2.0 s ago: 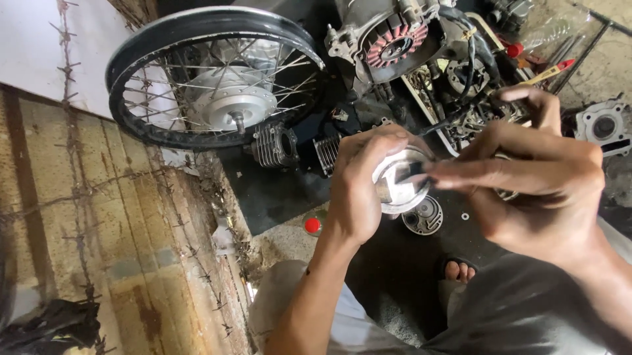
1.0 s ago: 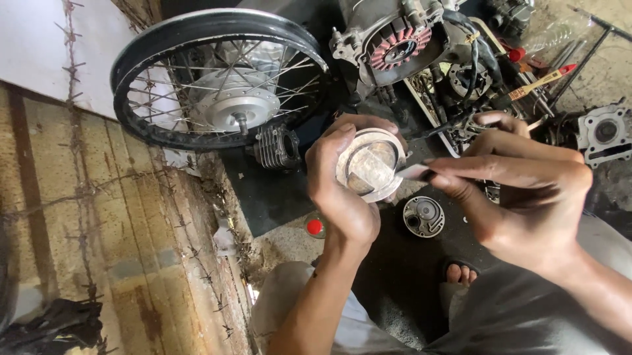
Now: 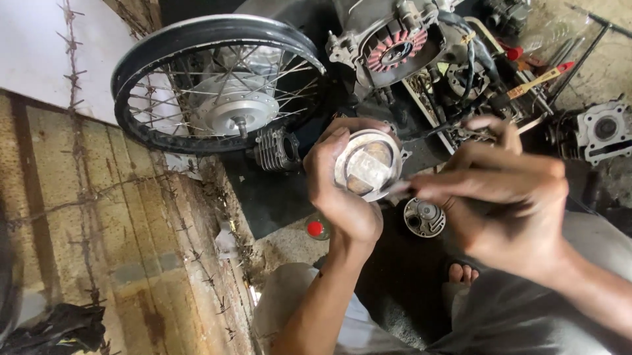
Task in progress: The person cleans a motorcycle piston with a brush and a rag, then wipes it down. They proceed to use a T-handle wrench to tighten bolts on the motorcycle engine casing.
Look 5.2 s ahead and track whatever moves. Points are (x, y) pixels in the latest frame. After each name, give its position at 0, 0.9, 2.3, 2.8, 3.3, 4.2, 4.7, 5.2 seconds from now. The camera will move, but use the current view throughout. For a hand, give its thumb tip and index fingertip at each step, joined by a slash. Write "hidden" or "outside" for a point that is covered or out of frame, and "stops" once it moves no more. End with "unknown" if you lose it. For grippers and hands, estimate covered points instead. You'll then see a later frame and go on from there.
round metal piston: (368, 165) (381, 174) (399, 175) (406, 177) (405, 178) (406, 186) (407, 198) (415, 208)
small flat scraper blade: (397, 188) (408, 176) (412, 169) (401, 192) (406, 186) (415, 175) (413, 186) (416, 195)
left hand: (337, 145)/(374, 133) (358, 148)/(399, 140) (372, 166)/(408, 141) (383, 168)/(413, 144) (387, 162)/(424, 145) (399, 156)/(429, 159) (403, 164)/(437, 181) (412, 177)/(437, 186)
right hand: (423, 191)/(417, 187) (445, 177)/(435, 171) (431, 179)/(438, 160) (428, 187)/(427, 185) (438, 184)/(432, 184) (445, 173)/(440, 170) (466, 186)/(431, 182) (460, 190)/(432, 193)

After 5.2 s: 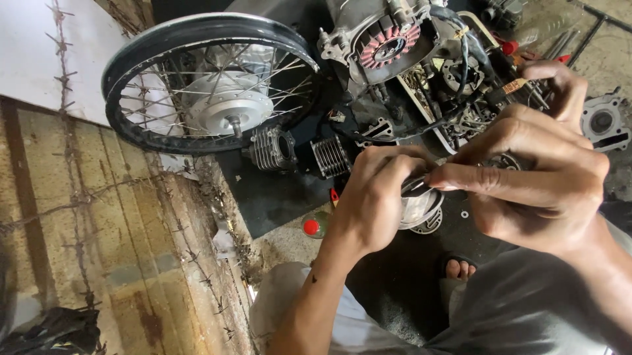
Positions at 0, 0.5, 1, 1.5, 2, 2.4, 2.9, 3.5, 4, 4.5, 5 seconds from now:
round metal piston: (417, 198) (413, 194) (414, 194) (422, 201) (412, 196) (400, 183) (392, 176) (307, 121) (273, 154) (303, 145) (313, 133)
small flat scraper blade: (418, 184) (432, 184) (416, 182) (424, 196) (416, 192) (406, 193) (405, 191) (374, 170) (359, 180) (348, 187) (340, 192)
left hand: (414, 166)/(441, 175) (405, 158)/(437, 172) (409, 159)/(442, 172) (417, 163)/(447, 180) (408, 158)/(443, 177) (387, 148)/(428, 158) (376, 138)/(422, 147) (324, 125)/(311, 98) (262, 141)/(279, 131) (322, 154)/(309, 121) (290, 148)/(288, 99)
right hand: (464, 179)/(435, 182) (476, 178)/(453, 173) (462, 178)/(440, 181) (465, 183)/(449, 189) (459, 180)/(439, 189) (453, 166)/(433, 183) (457, 173)/(428, 184) (386, 171)/(374, 168) (345, 191)/(353, 187) (359, 191)/(361, 171) (385, 170)/(384, 162)

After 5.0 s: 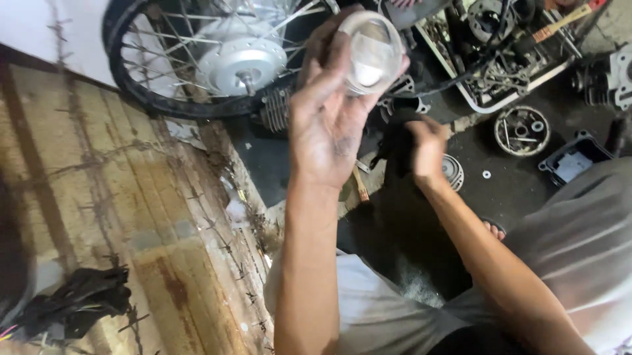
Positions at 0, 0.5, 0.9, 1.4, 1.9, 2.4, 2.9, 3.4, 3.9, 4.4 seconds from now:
round metal piston: (370, 53) (361, 72) (353, 92) (370, 91) hidden hidden hidden hidden (460, 31) (458, 65)
dark grey rag: (397, 146) (406, 44) (390, 81) (407, 71) (432, 112) outside (547, 52) (520, 59) (496, 47) (504, 85)
left hand: (345, 71)/(342, 16) (343, 67)/(374, 35) (329, 62)/(364, 48) (359, 69)/(390, 64) (367, 70)/(383, 66) outside (476, 37)/(514, 16) (467, 13)/(491, 11) (431, 15)/outside (430, 54)/(472, 25)
right hand: (415, 127)/(412, 121) (368, 125)/(351, 55) (379, 152)/(364, 157) (369, 127)/(368, 75) (410, 113)/(412, 86) outside (515, 68)/(542, 17) (511, 64)/(532, 3) (485, 91)/(500, 31) (493, 80)/(503, 37)

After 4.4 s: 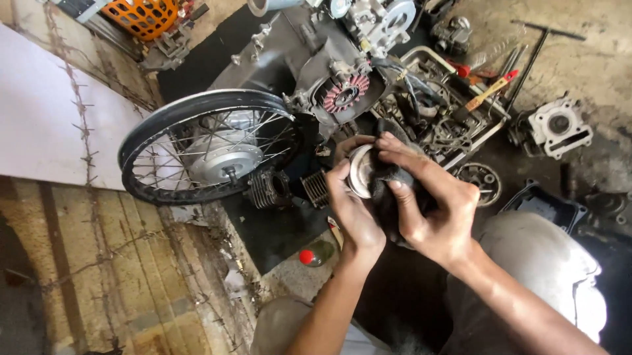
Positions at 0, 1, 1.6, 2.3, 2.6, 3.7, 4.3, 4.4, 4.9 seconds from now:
round metal piston: (365, 171) (350, 170) (351, 171) (344, 165) (347, 177) (348, 195) hidden hidden hidden
dark grey rag: (393, 187) (374, 175) (376, 180) (356, 167) (358, 179) (397, 193) (573, 139) (551, 145) (434, 186)
left hand: (343, 166)/(369, 143) (324, 162)/(351, 145) (326, 161)/(355, 147) (322, 146)/(350, 131) (326, 149)/(355, 146) (330, 172)/(359, 162) (534, 104)/(540, 87) (537, 80)/(548, 74) (372, 163)/(400, 165)
right hand: (386, 184)/(382, 157) (372, 202)/(366, 175) (375, 192)/(371, 168) (367, 192)/(350, 177) (357, 197)/(355, 187) (406, 210)/(395, 189) (545, 162)/(573, 120) (522, 168)/(533, 127) (426, 210)/(416, 165)

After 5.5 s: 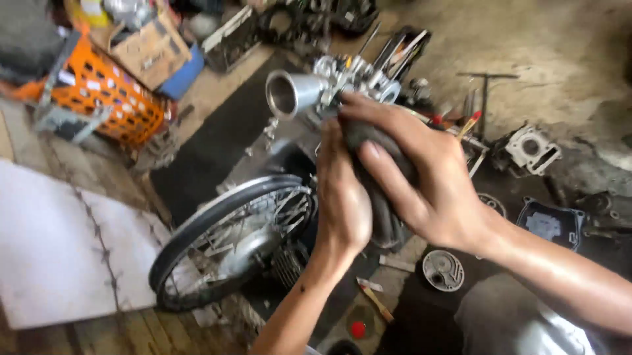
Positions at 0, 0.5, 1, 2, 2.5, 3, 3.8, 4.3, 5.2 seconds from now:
round metal piston: hidden (366, 125) (360, 172) (360, 175) (353, 175) (345, 174) (354, 180) (355, 185) (354, 190)
dark grey rag: (377, 177) (444, 137) (393, 175) (386, 175) (373, 179) (366, 173) (370, 179) (372, 181) (371, 188)
left hand: (342, 136)/(375, 130) (336, 93)/(367, 87) (331, 133)/(361, 131) (341, 148)/(363, 144) (334, 147)/(352, 150) (332, 149)/(348, 155) (337, 152)/(356, 155) (339, 149)/(360, 161) (342, 155)/(360, 159)
right hand: (370, 155)/(351, 109) (441, 120)/(464, 78) (380, 155)/(372, 131) (385, 176)/(351, 158) (382, 173)/(351, 159) (379, 180)/(345, 170) (373, 170)/(345, 161) (380, 176)/(351, 172) (379, 184)/(352, 174)

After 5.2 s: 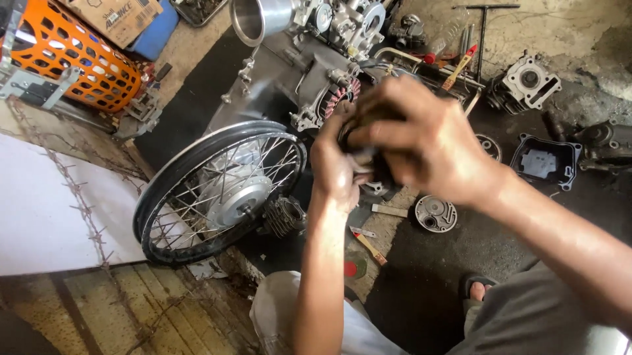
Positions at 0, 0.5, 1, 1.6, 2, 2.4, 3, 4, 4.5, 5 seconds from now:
round metal piston: (357, 150) (359, 147) (352, 136) (353, 137) (357, 132) (467, 92) (478, 119) (460, 128) (460, 126) (473, 132)
dark grey rag: (377, 143) (380, 140) (396, 134) (394, 138) (393, 147) (507, 147) (538, 161) (524, 164) (510, 178) (536, 158)
left hand: (342, 113)/(362, 115) (343, 114)/(363, 113) (326, 119)/(347, 109) (328, 126)/(338, 112) (333, 121)/(344, 108) (443, 72)/(467, 69) (462, 90)/(500, 91) (438, 103)/(462, 95) (437, 100)/(462, 92) (455, 101)/(479, 99)
right hand: (385, 139)/(355, 129) (389, 144)/(360, 131) (393, 144)/(368, 134) (399, 148)/(372, 136) (408, 149)/(383, 129) (496, 139)/(502, 117) (525, 169)/(520, 147) (506, 167)/(497, 140) (494, 175)/(484, 152) (513, 155)/(509, 131)

